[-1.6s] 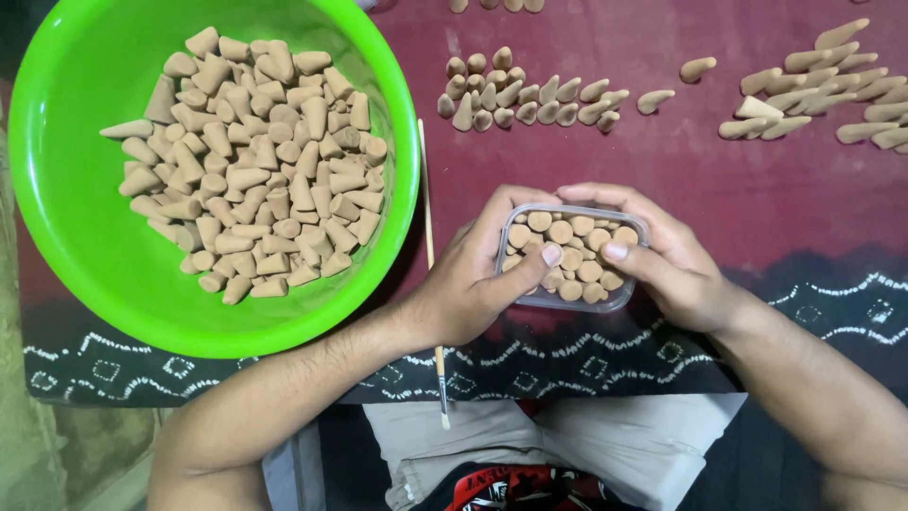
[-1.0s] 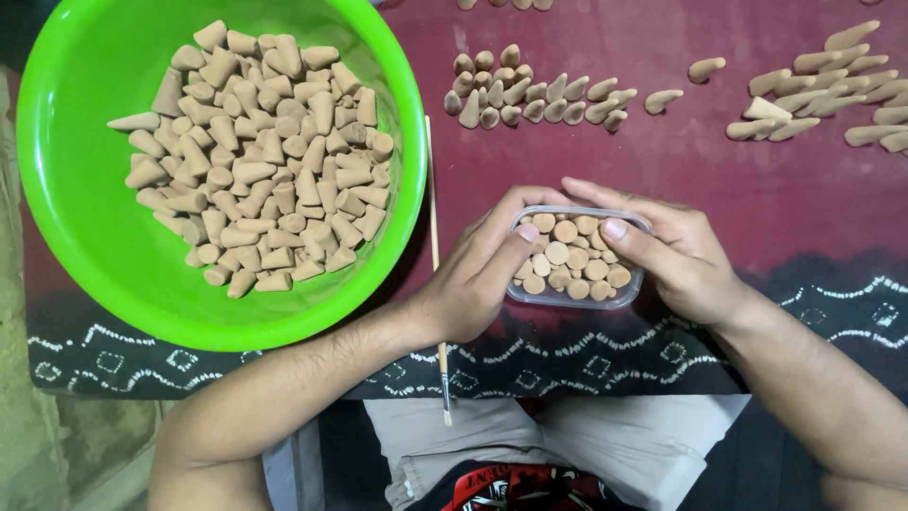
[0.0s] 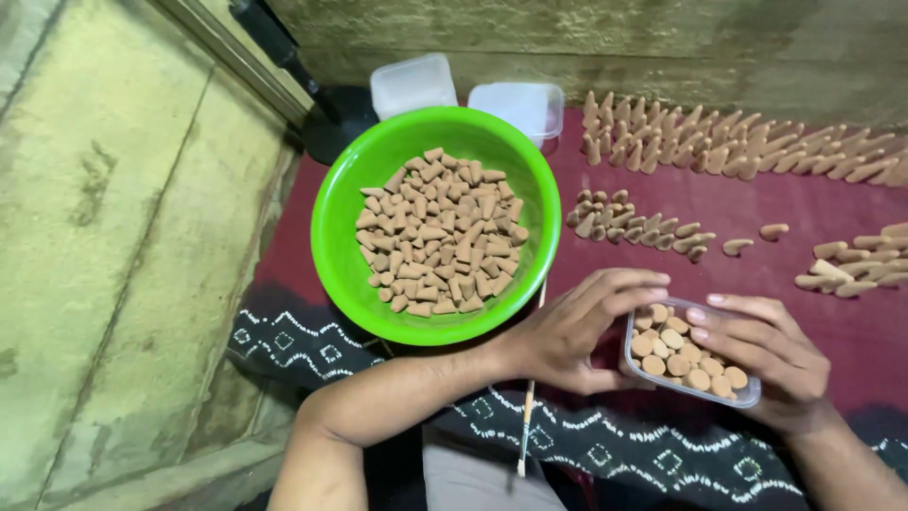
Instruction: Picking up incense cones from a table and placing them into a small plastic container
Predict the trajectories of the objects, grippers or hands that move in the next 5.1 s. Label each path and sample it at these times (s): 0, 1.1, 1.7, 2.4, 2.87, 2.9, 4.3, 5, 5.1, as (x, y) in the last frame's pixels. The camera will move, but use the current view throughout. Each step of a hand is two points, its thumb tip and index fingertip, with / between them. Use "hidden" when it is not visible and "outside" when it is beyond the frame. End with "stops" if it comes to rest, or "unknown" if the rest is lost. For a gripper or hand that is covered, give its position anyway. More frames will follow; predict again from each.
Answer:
small clear plastic container of incense cones: (690, 352) (673, 347) (669, 342) (673, 315) (675, 307) (673, 303) (654, 323) (653, 341) (651, 343)
left hand: (648, 389)/(661, 298) (637, 352)/(654, 328) (651, 352)/(665, 325) (641, 325)/(661, 322) (644, 324)/(677, 290) (647, 338)/(674, 280) (623, 316)/(660, 282) (624, 347)/(657, 301) (624, 342)/(654, 300)
right hand: (701, 384)/(702, 331) (681, 365)/(699, 331) (661, 359)/(677, 329) (669, 362)/(720, 302) (703, 352)/(706, 258) (703, 352)/(709, 258) (673, 344)/(674, 279) (683, 342)/(661, 291) (683, 344)/(659, 294)

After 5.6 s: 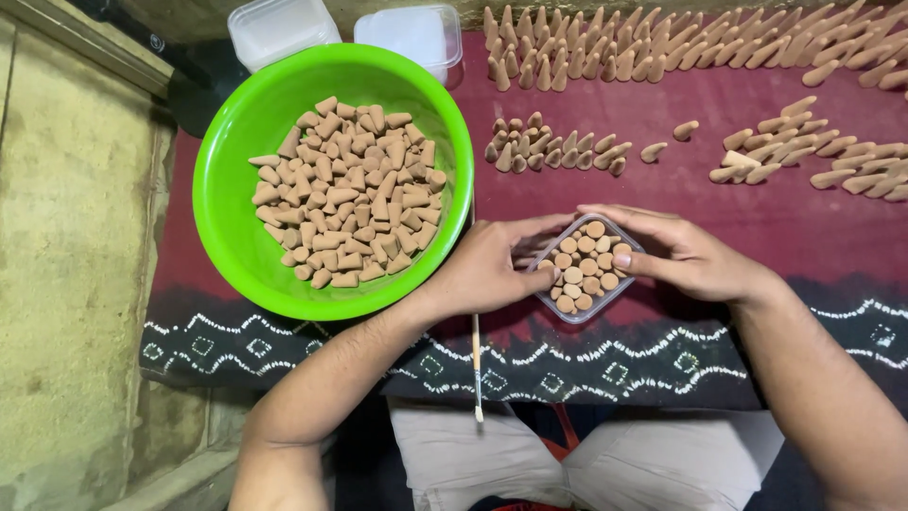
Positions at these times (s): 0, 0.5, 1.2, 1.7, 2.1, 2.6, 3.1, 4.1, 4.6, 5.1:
small clear plastic container of incense cones: (586, 267) (588, 263) (583, 238) (584, 241) (587, 247) (583, 238) (581, 235) (581, 258) (584, 275) (583, 263)
left hand: (553, 275)/(575, 216) (570, 291)/(578, 207) (571, 268)/(562, 184) (574, 272)/(561, 187) (575, 276)/(566, 187) (572, 273)/(560, 186) (579, 257)/(561, 183) (560, 233)/(576, 200) (573, 236)/(590, 212) (596, 283)/(584, 203)
right hand: (619, 261)/(583, 208) (610, 261)/(597, 179) (590, 277)/(591, 175) (592, 263)/(584, 180) (584, 263)/(586, 190) (593, 274)/(589, 177) (599, 263)/(591, 177) (592, 244)/(576, 200) (588, 244)/(578, 217) (597, 246)/(587, 214)

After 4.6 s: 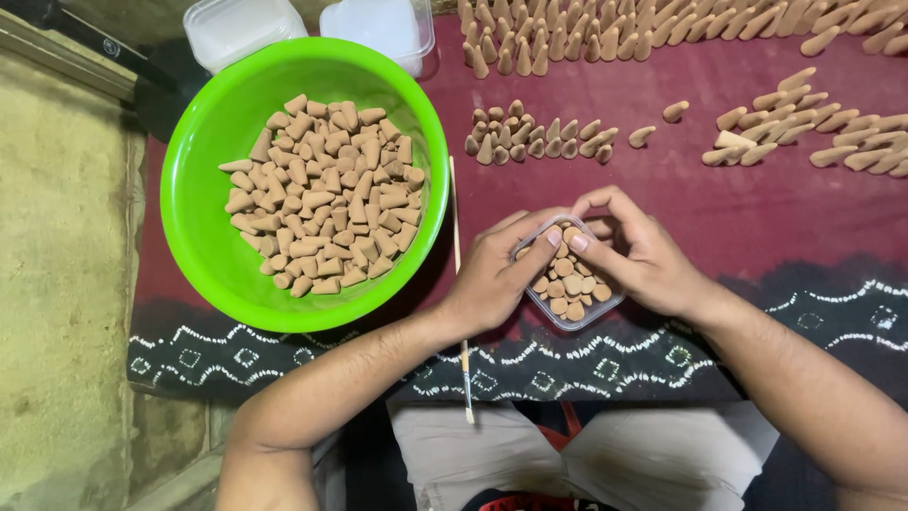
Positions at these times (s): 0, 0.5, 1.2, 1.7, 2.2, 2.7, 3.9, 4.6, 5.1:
small clear plastic container of incense cones: (570, 273) (570, 259) (574, 238) (573, 226) (564, 225) (568, 232) (564, 247) stops
tan incense cone: (641, 136) (641, 136) (641, 136) (641, 136) (641, 136) (641, 136) (641, 136) (660, 177) (649, 231)
left hand: (556, 233)/(574, 207) (582, 281)/(568, 197) (554, 247)/(552, 171) (585, 300)/(520, 166) (569, 287)/(531, 172) (568, 284)/(542, 178) (561, 302)/(547, 195) (559, 280)/(556, 202) (568, 288)/(554, 189)
right hand: (574, 239)/(564, 211) (584, 241)/(573, 207) (585, 268)/(579, 179) (585, 260)/(592, 169) (594, 232)/(584, 174) (584, 245)/(578, 179) (654, 165)/(647, 146) (685, 168)/(674, 161) (654, 244)/(670, 206)

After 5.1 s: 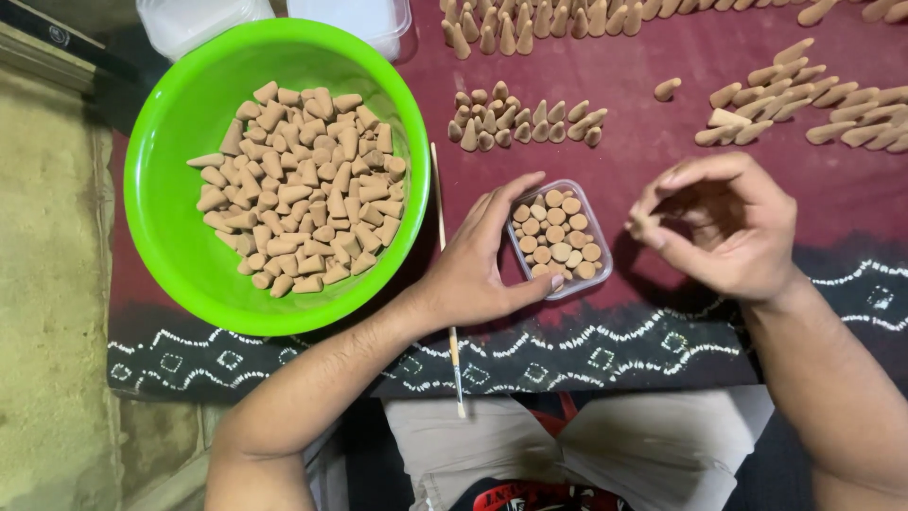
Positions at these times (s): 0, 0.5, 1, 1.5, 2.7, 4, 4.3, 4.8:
tan incense cone: (640, 221) (577, 279) (578, 280) (664, 159) (640, 125) stops
left hand: (557, 282)/(541, 178) (555, 281)/(540, 179) (555, 286)/(543, 177) (551, 287)/(543, 179) (551, 286)/(540, 185) (553, 294)/(538, 185) (553, 295)/(539, 189) (402, 249)/(404, 220)
right hand: (645, 234)/(662, 194) (595, 297)/(585, 273) (590, 285)/(583, 285) (656, 168)/(654, 143) (650, 119)/(653, 123) (647, 144)/(646, 145) (620, 162)/(644, 174) (620, 164)/(646, 177)

